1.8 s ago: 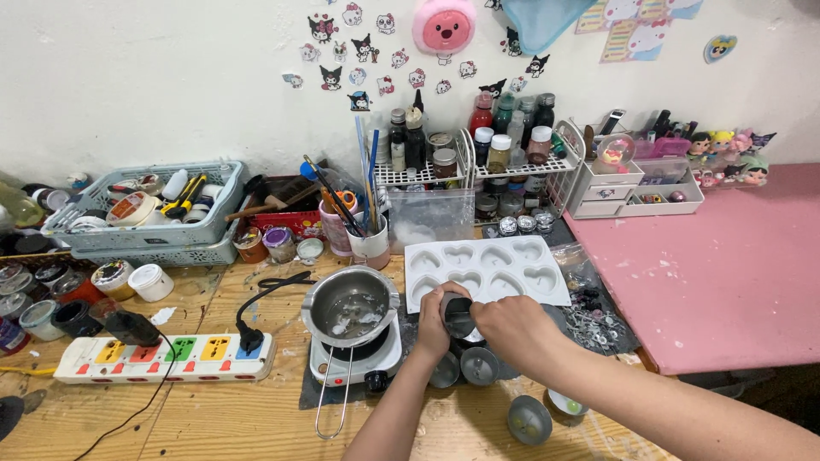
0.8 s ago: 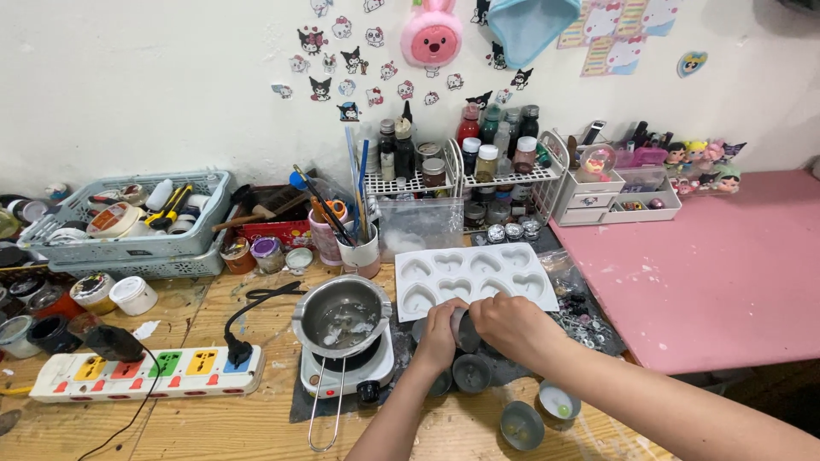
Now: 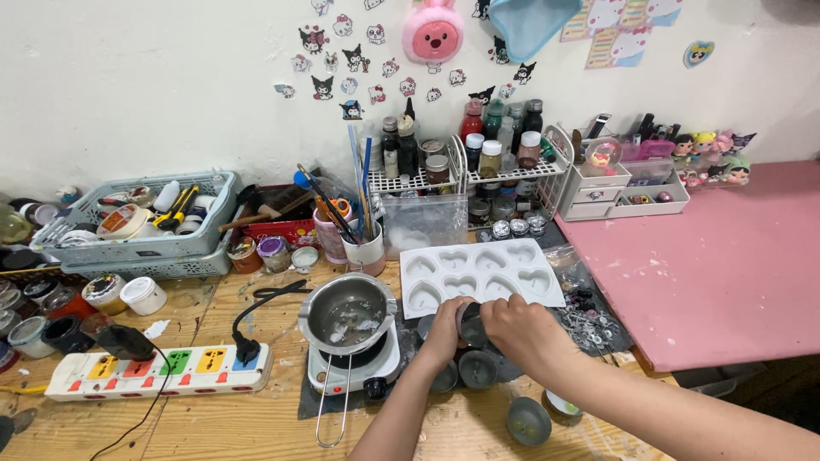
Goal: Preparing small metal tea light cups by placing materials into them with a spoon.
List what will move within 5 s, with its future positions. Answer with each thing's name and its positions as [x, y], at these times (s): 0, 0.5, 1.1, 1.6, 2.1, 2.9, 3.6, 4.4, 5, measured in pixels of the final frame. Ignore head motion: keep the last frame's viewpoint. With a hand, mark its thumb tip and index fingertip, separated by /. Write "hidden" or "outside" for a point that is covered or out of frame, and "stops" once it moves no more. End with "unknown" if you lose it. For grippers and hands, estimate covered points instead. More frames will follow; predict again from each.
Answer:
small metal tea light cup: [470, 323] [467, 316] [460, 316] [456, 319] [464, 324] [442, 315] [444, 320] [449, 312] [451, 317]
metal spoon: [471, 312] [479, 307] [463, 306] [463, 315] [469, 318] [454, 320] [460, 330] [460, 307] [462, 314]
left hand: [459, 306]/[473, 303] [444, 298]/[475, 296] [439, 295]/[471, 297] [431, 305]/[460, 303] [447, 302]/[469, 309] [412, 304]/[443, 296] [419, 314]/[447, 302] [423, 297]/[453, 294] [431, 304]/[454, 301]
right hand: [506, 323]/[508, 319] [517, 315]/[511, 305] [497, 316]/[495, 309] [497, 326]/[493, 321] [494, 332]/[494, 331] [490, 338]/[468, 293] [480, 325]/[466, 293] [494, 316]/[490, 308] [492, 323]/[491, 321]

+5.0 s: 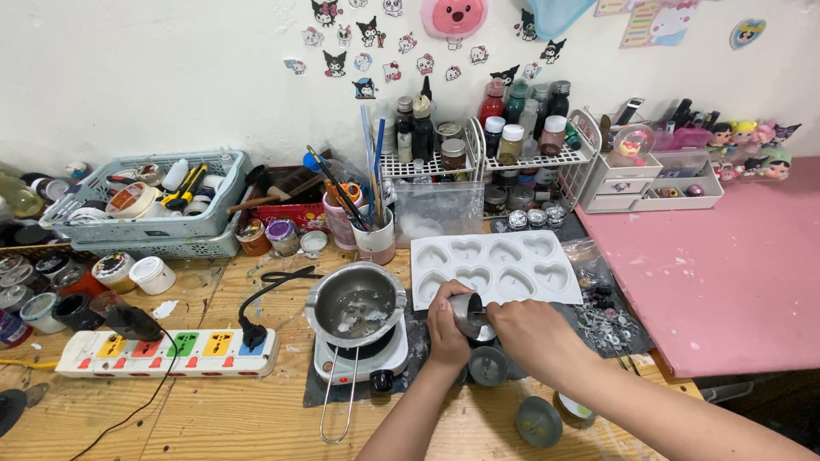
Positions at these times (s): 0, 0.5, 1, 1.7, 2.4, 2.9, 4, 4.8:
small metal tea light cup: [465, 314] [475, 314] [474, 313] [473, 313] [489, 305] [487, 307] [492, 312] [480, 306]
metal spoon: [477, 311] [489, 316] [414, 281] [421, 264] [495, 297] [491, 305] [496, 303] [487, 297]
left hand: [444, 300]/[468, 297] [455, 300]/[479, 295] [447, 297]/[464, 299] [448, 289]/[475, 286] [462, 303]/[480, 280] [463, 290]/[484, 282] [477, 295]/[494, 309] [454, 295]/[475, 287]
right hand: [508, 322]/[507, 320] [481, 318]/[507, 348] [414, 284]/[449, 312] [429, 268]/[459, 264] [530, 304]/[518, 285] [520, 307]/[495, 273] [514, 307]/[500, 283] [521, 305]/[518, 298]

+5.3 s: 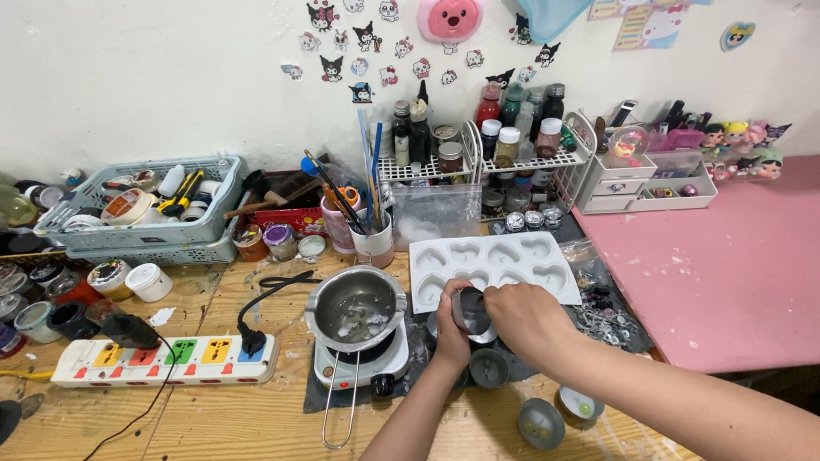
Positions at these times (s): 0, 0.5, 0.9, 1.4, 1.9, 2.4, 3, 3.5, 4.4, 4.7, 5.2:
small metal tea light cup: [470, 310] [475, 315] [479, 317] [481, 306] [469, 308] [474, 307] [483, 318] [485, 316] [477, 312] [479, 315] [485, 320]
metal spoon: [477, 303] [483, 305] [488, 305] [485, 295] [477, 309] [480, 299] [490, 305] [491, 309] [484, 307] [486, 309] [500, 322]
left hand: [442, 295]/[469, 290] [449, 290]/[475, 299] [457, 292]/[480, 304] [457, 284]/[480, 294] [447, 285]/[473, 294] [450, 287]/[474, 289] [464, 294]/[487, 308] [464, 294]/[492, 297] [458, 289]/[483, 302] [461, 293]/[485, 309] [472, 300]/[491, 306]
right hand: [508, 314]/[505, 312] [514, 314]/[510, 311] [515, 310]/[512, 306] [519, 307]/[514, 301] [488, 311]/[506, 309] [514, 304]/[514, 302] [511, 309]/[516, 306] [497, 309]/[518, 310] [518, 319]/[517, 316] [494, 320]/[509, 324] [494, 326]/[518, 351]

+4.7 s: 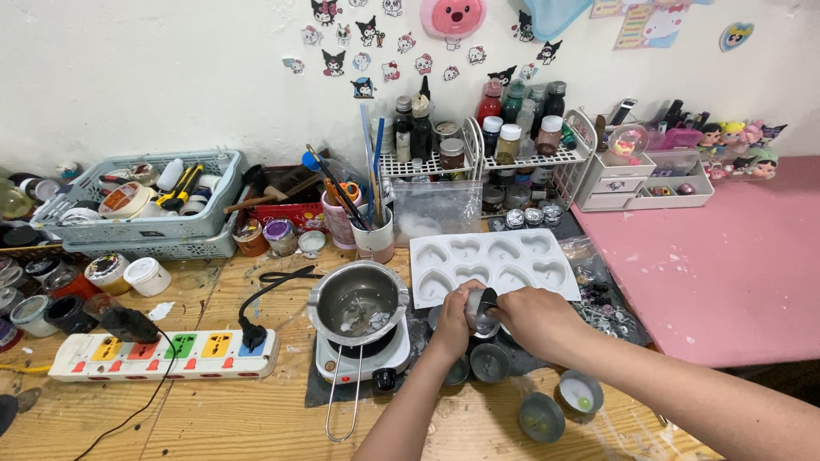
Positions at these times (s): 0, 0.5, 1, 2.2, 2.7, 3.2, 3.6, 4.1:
small metal tea light cup: [480, 309] [487, 314] [469, 280] [477, 301] [482, 300] [483, 303] [487, 303] [498, 317]
metal spoon: [488, 302] [501, 315] [471, 267] [461, 248] [491, 290] [485, 295] [490, 294] hidden
left hand: [463, 287]/[486, 303] [475, 293]/[493, 300] [443, 285]/[462, 271] [501, 312]/[475, 278] [503, 315]/[480, 278] [506, 320]/[482, 279] [506, 320]/[485, 281] [501, 324]/[499, 294]
right hand: [496, 313]/[511, 318] [496, 319]/[520, 344] [478, 274]/[502, 302] [462, 262]/[484, 261] [522, 306]/[520, 287] [517, 307]/[512, 289] [527, 312]/[525, 302] [527, 323]/[528, 324]

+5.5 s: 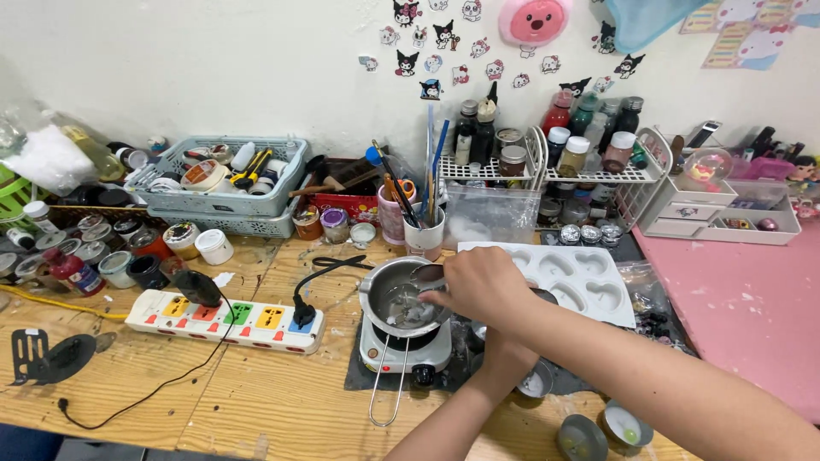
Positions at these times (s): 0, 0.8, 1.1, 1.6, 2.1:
small metal tea light cup: [541, 302] [537, 323] [539, 310] [582, 339] [580, 362]
metal spoon: [429, 275] [448, 263] [548, 266] [616, 325] [617, 337]
left hand: [545, 322]/[538, 296] [561, 329]/[531, 285] [558, 332]/[538, 288] [579, 366]/[583, 315] [563, 388]/[586, 340]
right hand: [424, 295]/[468, 283] [451, 289]/[464, 263] [546, 294]/[544, 276] [603, 343]/[601, 337] [608, 355]/[599, 344]

